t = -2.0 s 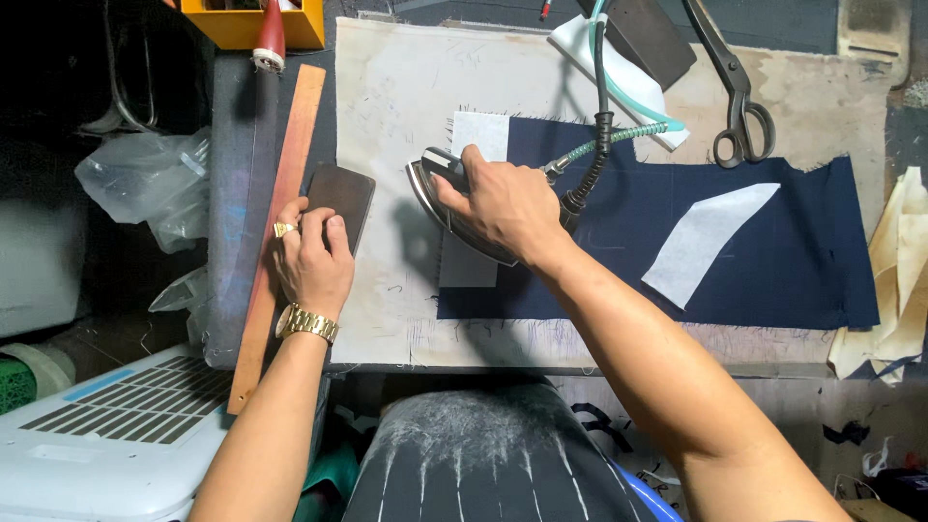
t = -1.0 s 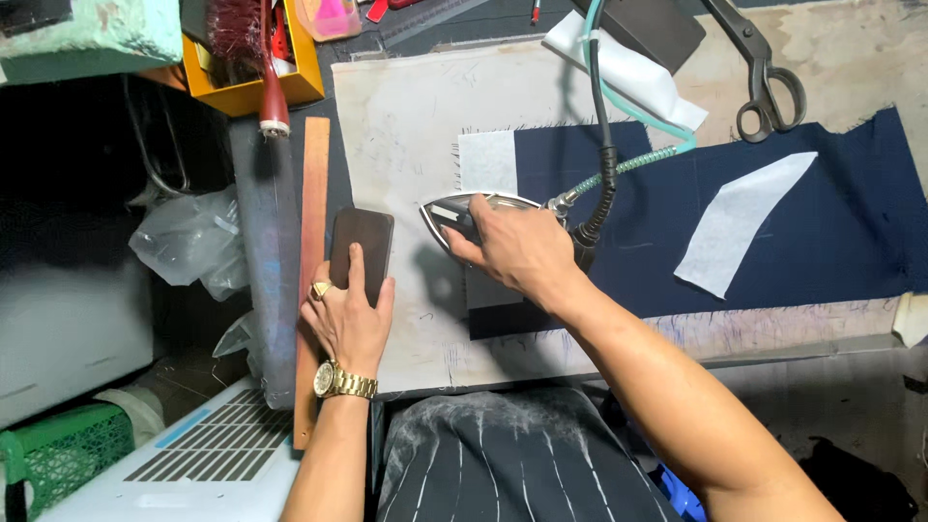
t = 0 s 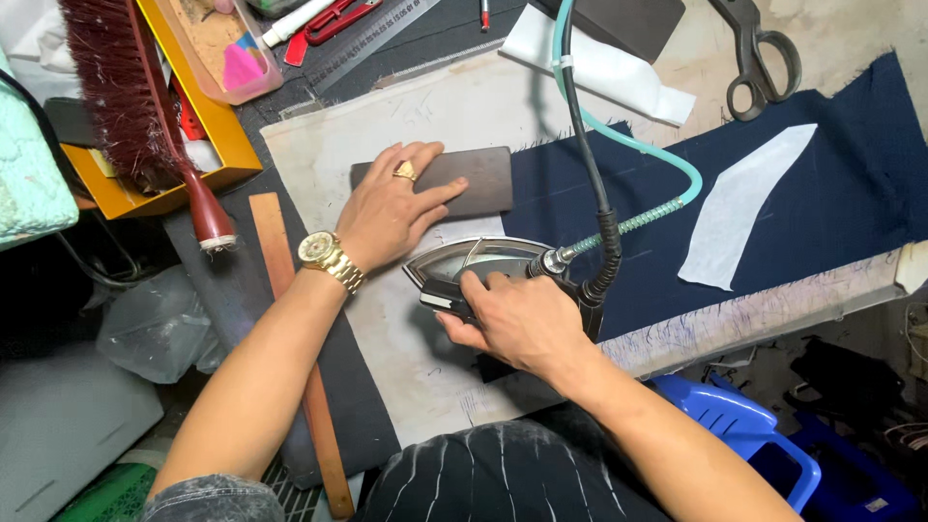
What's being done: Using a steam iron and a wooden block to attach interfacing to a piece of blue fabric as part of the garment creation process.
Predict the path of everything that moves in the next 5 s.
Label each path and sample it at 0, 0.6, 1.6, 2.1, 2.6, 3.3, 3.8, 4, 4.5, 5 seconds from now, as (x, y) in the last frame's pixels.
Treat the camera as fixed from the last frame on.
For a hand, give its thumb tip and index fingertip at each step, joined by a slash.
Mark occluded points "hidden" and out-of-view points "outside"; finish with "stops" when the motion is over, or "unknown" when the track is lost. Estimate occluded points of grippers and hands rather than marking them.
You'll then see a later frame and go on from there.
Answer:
steam iron: (493, 276) (503, 316) (501, 317) (500, 319) (511, 338) (507, 354) stops
dark wooden block: (435, 186) (456, 238) (413, 201) (377, 247) (372, 248) (396, 243) (437, 218) (441, 194) stops
notched white interfacing piece: (597, 65) (597, 65) (597, 65) (597, 65) (597, 65) (597, 65) (605, 80) (616, 137) (549, 109) (489, 83)
left hand: (451, 208)/(466, 185) (458, 252)/(476, 227) (421, 230)/(412, 195) (394, 268)/(376, 239) (395, 267)/(367, 235) (402, 268)/(376, 234) (419, 212)/(409, 186) (468, 130)/(484, 100) (523, 93)/(511, 93) (442, 62)/(430, 108)
right hand: (444, 321)/(480, 296) (465, 390)/(495, 356) (465, 394)/(497, 359) (466, 398)/(496, 362) (484, 430)/(502, 387) (604, 372)/(609, 364) (650, 102)/(653, 68) (644, 114)/(622, 85) (574, 77)/(550, 51) (565, 25)/(560, 4)

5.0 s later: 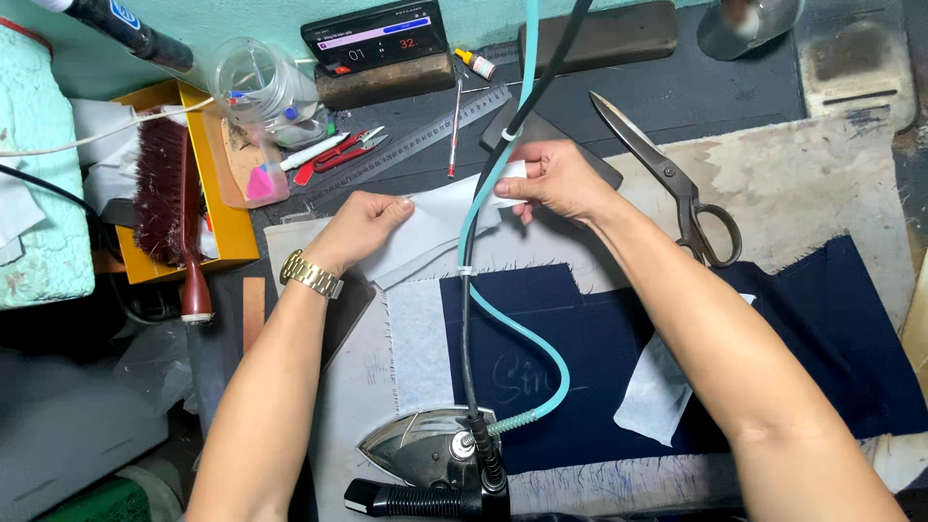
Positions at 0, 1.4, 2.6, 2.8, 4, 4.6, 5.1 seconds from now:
dark wooden block: (339, 319) (339, 319) (339, 319) (339, 319) (339, 319) (339, 319) (297, 361)
curved white interfacing piece: (655, 389) (655, 389) (655, 389) (655, 389) (655, 389) (753, 362) (709, 420)
notched white interfacing piece: (447, 218) (517, 303) (526, 294) (524, 293) (522, 294) (528, 298) (486, 329)
notched white interfacing piece: (406, 265) (361, 187) stops
left hand: (407, 199)/(392, 233) (452, 299)/(443, 307) (451, 287)/(436, 299) (446, 282)/(432, 294) (452, 320)/(449, 289) (453, 322)/(450, 291) (379, 317)/(383, 299)
right hand: (491, 192)/(496, 172) (592, 304)/(606, 291) (611, 300)/(622, 285) (608, 299)/(623, 282) (607, 301)/(626, 282) (671, 344)/(687, 335) outside

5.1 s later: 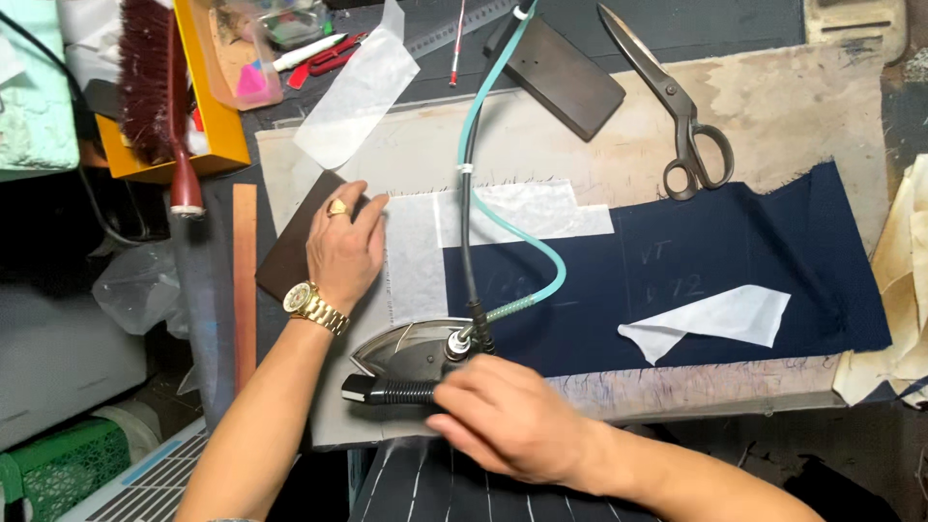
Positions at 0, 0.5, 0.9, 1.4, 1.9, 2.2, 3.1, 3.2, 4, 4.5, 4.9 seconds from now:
steam iron: (418, 362) (441, 390) (526, 416) (439, 233) (564, 210) (607, 222) (452, 233) stops
dark wooden block: (302, 239) (360, 259) (400, 370) (346, 306) (345, 310) (346, 309) (347, 308) (347, 308) (346, 299) stops
left hand: (380, 218)/(385, 199) (358, 296)/(347, 260) (391, 404)/(401, 374) (334, 345)/(321, 317) (339, 341)/(326, 317) (346, 339)/(334, 314) (336, 341)/(320, 317) (335, 342)/(319, 318) (329, 341)/(309, 317) (326, 339)/(307, 314) (343, 344)/(327, 317)
right hand: (437, 413)/(445, 388) (398, 450)/(410, 407) (493, 423)/(519, 404) (389, 214)/(438, 225) (538, 179)/(586, 197) (585, 213)/(624, 211) (413, 205)/(454, 214) (414, 192)/(451, 199) unknown

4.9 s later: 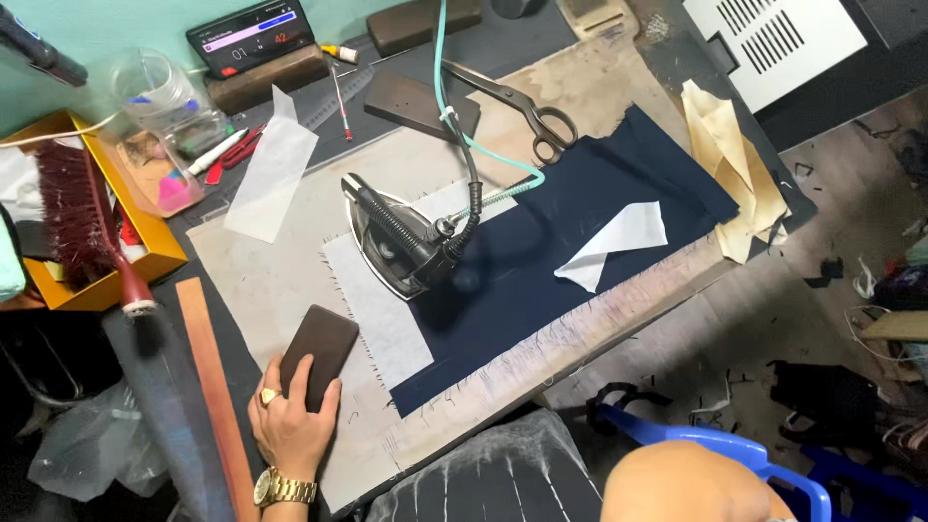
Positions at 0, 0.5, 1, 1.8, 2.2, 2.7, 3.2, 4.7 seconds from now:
steam iron: (397, 239) (397, 239) (397, 239) (397, 239) (382, 248) (392, 247) (409, 226) (409, 224)
dark wooden block: (315, 358) (406, 365) (429, 367) (429, 367) (427, 361) (345, 306) (342, 295) (379, 317)
curved white interfacing piece: (616, 239) (610, 233) (426, 371) (209, 263) stops
left hand: (332, 381)/(308, 358) (439, 385)/(416, 361) (405, 373)/(409, 343) (339, 328)/(334, 307) (433, 400)/(405, 357) (354, 323)/(324, 298) (353, 305)/(321, 280) (413, 327)/(384, 306)

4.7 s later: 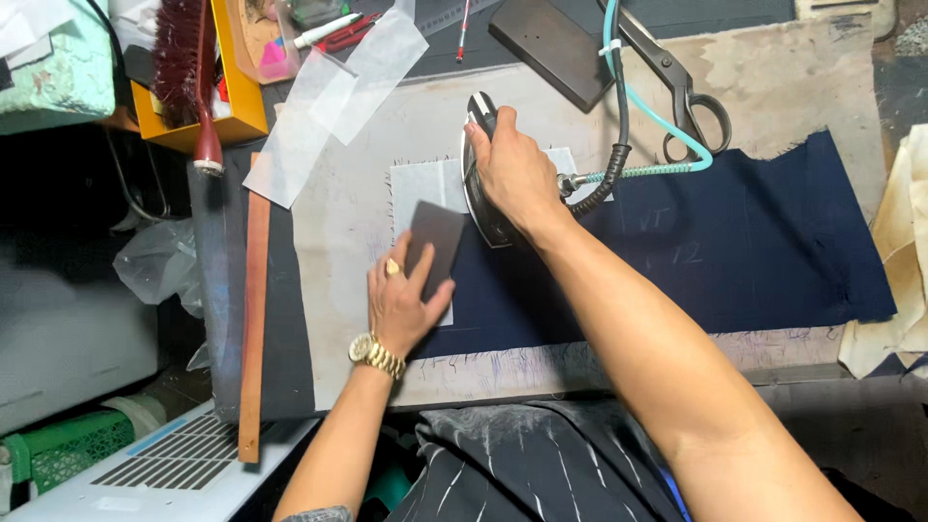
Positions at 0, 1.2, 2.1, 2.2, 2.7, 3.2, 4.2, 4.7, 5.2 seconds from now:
steam iron: (496, 174) (527, 180) (537, 174) (538, 174) (538, 174) (534, 173) (578, 175) (582, 178) (588, 179)
dark wooden block: (429, 252) (396, 241) (450, 181) (427, 176) (441, 297) (463, 188) (403, 186) (430, 207) (497, 216)
left hand: (452, 282)/(433, 249) (415, 263)/(392, 237) (465, 209)/(442, 182) (442, 203)/(419, 178) (440, 324)/(433, 292) (482, 214)/(462, 185) (432, 210)/(410, 183) (453, 228)/(437, 199) (513, 238)/(493, 206)
right hand: (471, 128)/(499, 127) (505, 134)/(537, 153) (517, 124)/(548, 147) (518, 124)/(548, 147) (520, 125)/(547, 142) (518, 128)/(546, 123) (562, 134)/(593, 134) (566, 137)/(601, 145) (560, 140)/(600, 143)

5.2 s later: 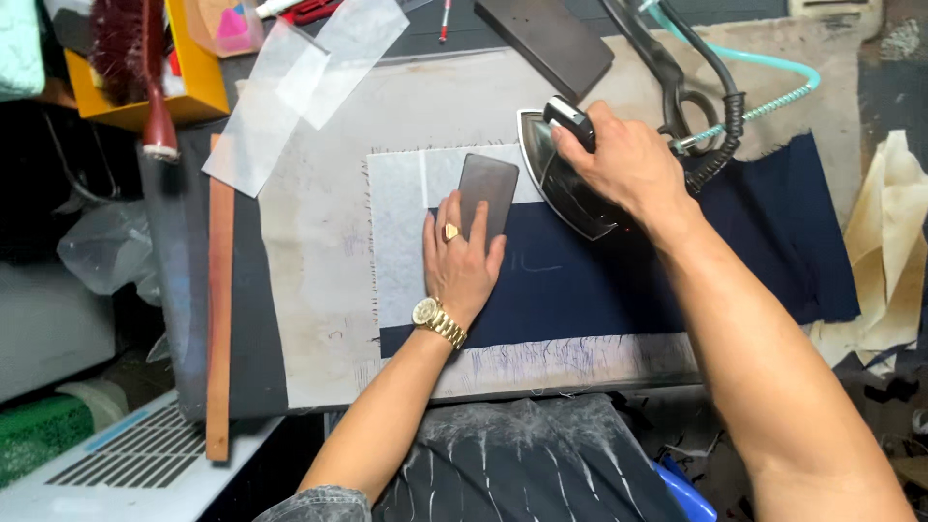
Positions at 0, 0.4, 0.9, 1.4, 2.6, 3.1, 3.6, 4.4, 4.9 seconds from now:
steam iron: (577, 171) (576, 172) (584, 172) (600, 182) (558, 297) (592, 294) (465, 299) (447, 339) (447, 330)
dark wooden block: (481, 206) (395, 231) (413, 297) (423, 256) (513, 203) (432, 186) (326, 290) (300, 306) (301, 306)
left hand: (500, 233)/(481, 199) (424, 253)/(397, 226) (449, 313)/(415, 294) (461, 273)/(422, 251) (509, 239)/(517, 204) (439, 226)/(433, 193) (336, 316)/(328, 291) (305, 335)/(298, 309) (301, 335)/(297, 308)
right hand: (554, 134)/(594, 137) (559, 131)/(595, 136) (562, 138)/(598, 141) (572, 163)/(608, 158) (536, 347)/(555, 316) (571, 311)/(593, 288) (449, 333)/(472, 296) (431, 364)/(452, 329) (452, 376)/(467, 333)

